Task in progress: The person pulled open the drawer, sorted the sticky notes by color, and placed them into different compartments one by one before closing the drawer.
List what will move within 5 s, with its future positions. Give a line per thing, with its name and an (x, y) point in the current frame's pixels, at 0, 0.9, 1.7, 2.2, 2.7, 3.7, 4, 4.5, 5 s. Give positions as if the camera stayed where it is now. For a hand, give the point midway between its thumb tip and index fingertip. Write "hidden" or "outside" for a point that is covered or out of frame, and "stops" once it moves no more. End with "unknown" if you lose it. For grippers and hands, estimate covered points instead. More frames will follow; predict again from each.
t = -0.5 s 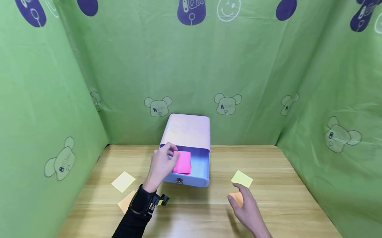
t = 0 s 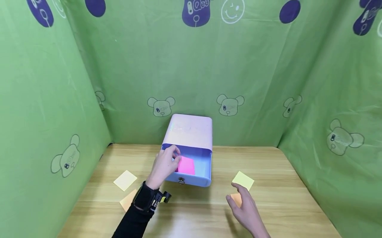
pink sticky note pad: (186, 165) (193, 169) stops
left hand: (190, 155) (186, 146) (190, 132) (188, 127) (187, 123) (188, 118) (191, 119) (196, 122) (196, 122)
right hand: (238, 188) (242, 180) (228, 182) (210, 190) (193, 196) stops

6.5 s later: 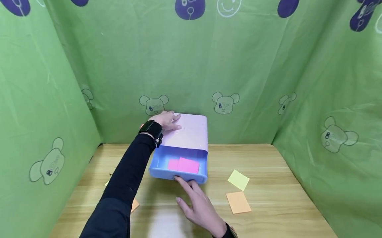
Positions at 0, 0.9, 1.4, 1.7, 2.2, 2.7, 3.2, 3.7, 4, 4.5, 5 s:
blue plastic drawer: (178, 168) (181, 156) (181, 155) stops
right hand: (186, 187) (187, 170) (187, 167) (186, 165) (186, 162) (188, 163) (192, 171) (190, 173) (189, 175) (189, 173) (191, 166)

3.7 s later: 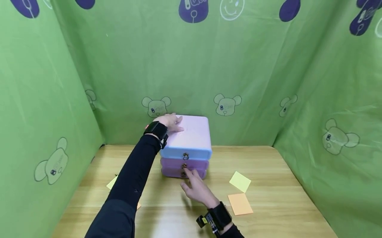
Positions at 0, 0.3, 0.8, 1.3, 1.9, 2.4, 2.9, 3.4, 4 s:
purple plastic drawer: (184, 165) (184, 165) (184, 165) (184, 165) (183, 167) (183, 168) (183, 168) (182, 169) (182, 172)
right hand: (192, 174) (191, 176) (191, 174) (192, 167) (192, 166) (191, 166) (191, 168) (191, 175) (191, 183)

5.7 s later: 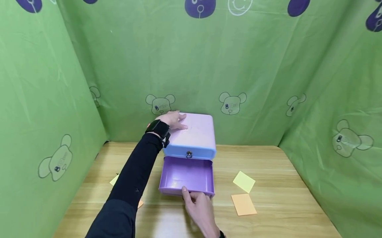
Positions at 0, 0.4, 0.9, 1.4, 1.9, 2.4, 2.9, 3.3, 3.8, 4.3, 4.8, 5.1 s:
yellow sticky note pad: (114, 180) (114, 180) (114, 180) (114, 180) (114, 180) (114, 180) (114, 180) (114, 180) (128, 181) (128, 179) stops
left hand: (196, 121) (196, 121) (197, 124) (198, 163) (173, 179) (157, 176) (143, 170) (140, 171) (141, 178) (141, 177) (143, 176) (143, 174)
right hand: (195, 197) (199, 197) (204, 189) (205, 198) (212, 204) (224, 209) (228, 206) stops

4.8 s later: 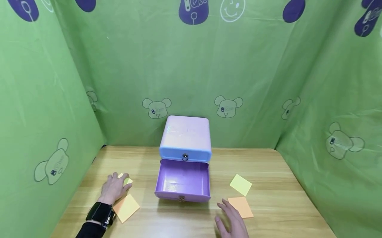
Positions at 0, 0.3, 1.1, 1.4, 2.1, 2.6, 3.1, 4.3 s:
yellow sticky note pad: (123, 181) (123, 180) (122, 181) (121, 181) (120, 184) (122, 182) (129, 177) (151, 170)
left hand: (140, 179) (140, 177) (138, 177) (137, 178) (135, 177) (138, 173) (144, 166) (163, 164)

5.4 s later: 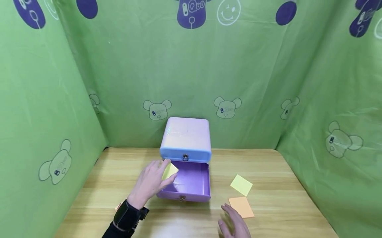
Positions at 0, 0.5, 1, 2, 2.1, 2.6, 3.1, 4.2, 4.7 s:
yellow sticky note pad: (169, 171) (175, 174) (179, 176) (183, 178) (182, 178) (182, 179) (178, 184) stops
left hand: (183, 166) (189, 170) (193, 174) (195, 177) (195, 178) (194, 179) (190, 174) (176, 201) (177, 209)
right hand: (229, 212) (234, 213) (234, 214) (237, 215) (237, 214) (237, 214) (242, 210) (251, 171) (249, 166)

